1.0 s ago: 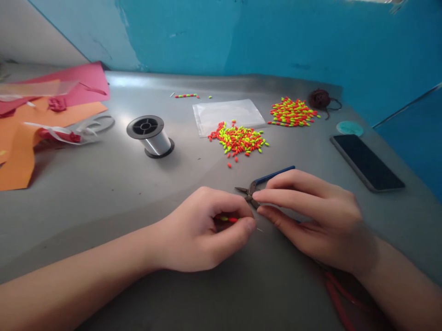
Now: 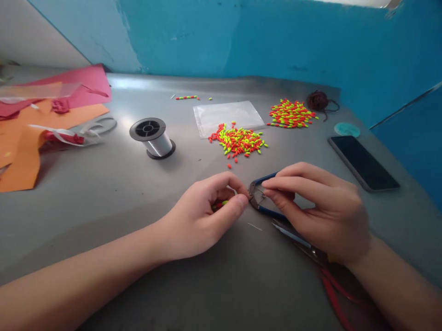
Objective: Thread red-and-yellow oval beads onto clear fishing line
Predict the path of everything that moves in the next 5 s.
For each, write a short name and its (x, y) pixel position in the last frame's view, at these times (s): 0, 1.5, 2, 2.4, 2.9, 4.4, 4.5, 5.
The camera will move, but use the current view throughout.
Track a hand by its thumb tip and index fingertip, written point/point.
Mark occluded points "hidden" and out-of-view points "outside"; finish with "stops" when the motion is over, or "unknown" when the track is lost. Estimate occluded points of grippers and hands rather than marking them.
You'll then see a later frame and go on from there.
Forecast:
strand of red and yellow beads on clear fishing line: (220, 204) (226, 206) (224, 205) (223, 206) (223, 209) (225, 216) (225, 217) (230, 208)
left hand: (248, 196)/(246, 205) (250, 207)/(252, 212) (249, 209)/(247, 216) (254, 213)/(247, 215) (257, 222)/(251, 220) (253, 229)/(243, 228) (249, 230)/(239, 231) (247, 220)/(247, 211)
right hand: (271, 189)/(263, 190) (262, 207)/(255, 216) (262, 210)/(255, 218) (256, 209)/(251, 213) (255, 209)/(256, 218) (261, 205)/(266, 213) (263, 202)/(268, 210) (258, 211)/(264, 220)

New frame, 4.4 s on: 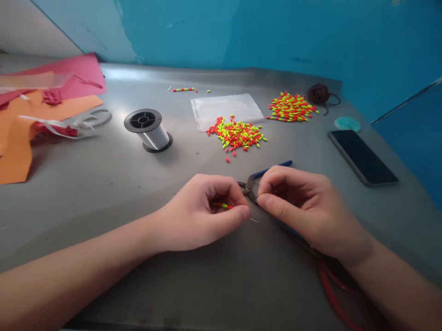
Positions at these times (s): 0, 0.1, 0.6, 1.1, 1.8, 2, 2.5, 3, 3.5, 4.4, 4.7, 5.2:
strand of red and yellow beads on clear fishing line: (222, 206) (222, 207) (228, 198) hidden hidden hidden hidden hidden hidden hidden hidden hidden
left hand: (251, 219)/(241, 218) (247, 219)/(237, 221) (245, 210)/(245, 201) (242, 206)/(243, 210) (238, 205)/(243, 207) (239, 205)/(244, 207) (239, 204)/(246, 206) (238, 202)/(251, 204) (240, 199)/(253, 188) (242, 215)/(251, 206) (241, 208)/(245, 209) (241, 208)/(246, 210)
right hand: (259, 195)/(264, 202) (261, 192)/(267, 200) (256, 200)/(262, 209) (253, 203)/(258, 210) (254, 201)/(258, 210) (254, 201)/(259, 211) (253, 200)/(257, 212) (254, 201)/(257, 212) (255, 201)/(260, 212) (253, 201)/(256, 211) stops

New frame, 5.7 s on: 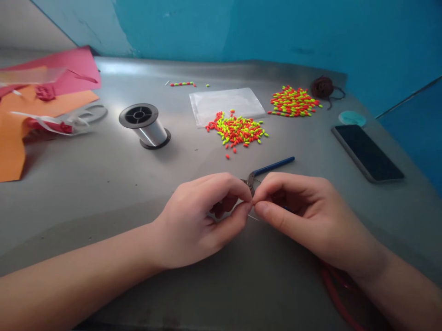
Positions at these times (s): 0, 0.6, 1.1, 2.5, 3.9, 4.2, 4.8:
strand of red and yellow beads on clear fishing line: hidden hidden hidden (210, 181) (218, 174) stops

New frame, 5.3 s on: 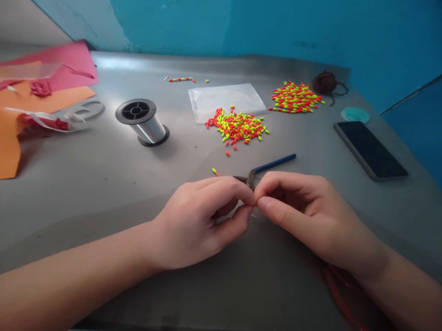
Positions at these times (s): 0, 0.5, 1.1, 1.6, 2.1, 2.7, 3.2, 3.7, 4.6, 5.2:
blue-handled pliers: (256, 175) (256, 175) (256, 175) (256, 175) (256, 175) (256, 175) (270, 181) (273, 174) (283, 197) (279, 196)
left hand: (243, 207)/(251, 211) (241, 207)/(250, 209) (241, 203)/(249, 207) (240, 203)/(248, 208) (252, 195)/(249, 201) (253, 194)/(245, 200) (254, 195)/(246, 200) (249, 200)/(245, 202) stops
right hand: (256, 197)/(257, 211) (253, 196)/(254, 209) (254, 195)/(255, 208) (263, 179)/(264, 192) (265, 207)/(261, 163) (275, 203)/(267, 165) (268, 203)/(266, 168) (278, 186)/(274, 169) (276, 183)/(278, 183) (275, 181)/(276, 181)

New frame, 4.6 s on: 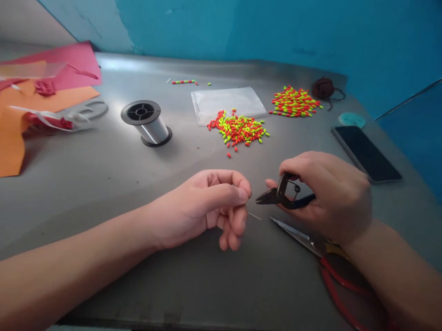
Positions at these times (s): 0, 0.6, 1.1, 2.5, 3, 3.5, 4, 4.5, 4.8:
blue-handled pliers: (287, 192) (283, 192) (283, 192) (281, 194) (281, 190) (279, 196) (279, 198) (275, 176) (274, 182)
strand of red and yellow beads on clear fishing line: hidden hidden hidden (246, 217) (243, 219) (241, 220) (238, 223) (238, 205) (238, 203)
left hand: (252, 195)/(248, 200) (253, 198)/(249, 202) (252, 200)/(248, 202) (259, 202)/(245, 205) (260, 198)/(242, 203) (252, 200)/(234, 201) (258, 204)/(232, 203) (249, 212)/(240, 214) (248, 204)/(241, 209)
right hand: (278, 182)/(279, 182) (277, 180)/(278, 180) (281, 180)/(277, 183) (272, 182)/(273, 185) (268, 183)/(273, 186) (270, 188)/(273, 194) (270, 190)/(273, 199) (265, 182)/(270, 170) (262, 189)/(263, 171)

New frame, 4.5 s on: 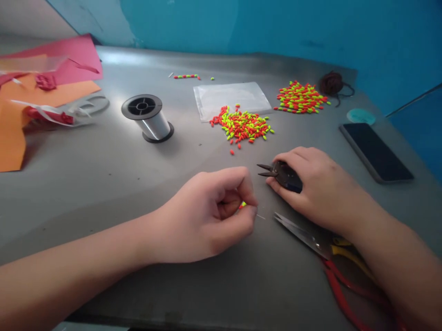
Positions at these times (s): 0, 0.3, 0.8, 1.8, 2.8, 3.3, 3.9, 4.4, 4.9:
strand of red and yellow beads on clear fishing line: (243, 205) (243, 202) (248, 201) (258, 198) (269, 189) (271, 186) (252, 189) (245, 177) (259, 186)
left hand: (254, 213)/(245, 214) (253, 204)/(246, 209) (254, 209)/(249, 215) (248, 205)/(256, 213) (247, 235)/(243, 250) (247, 240)/(246, 257) (236, 203)/(252, 182) (233, 192)/(237, 181) (242, 191)/(252, 187)
right hand: (270, 181)/(275, 168) (267, 188)/(269, 169) (267, 203)/(265, 209) (266, 202)/(264, 197) (278, 191)/(274, 194) (279, 190)/(277, 192) (278, 187)/(278, 189) (306, 160)/(308, 164) (278, 186)/(276, 166)

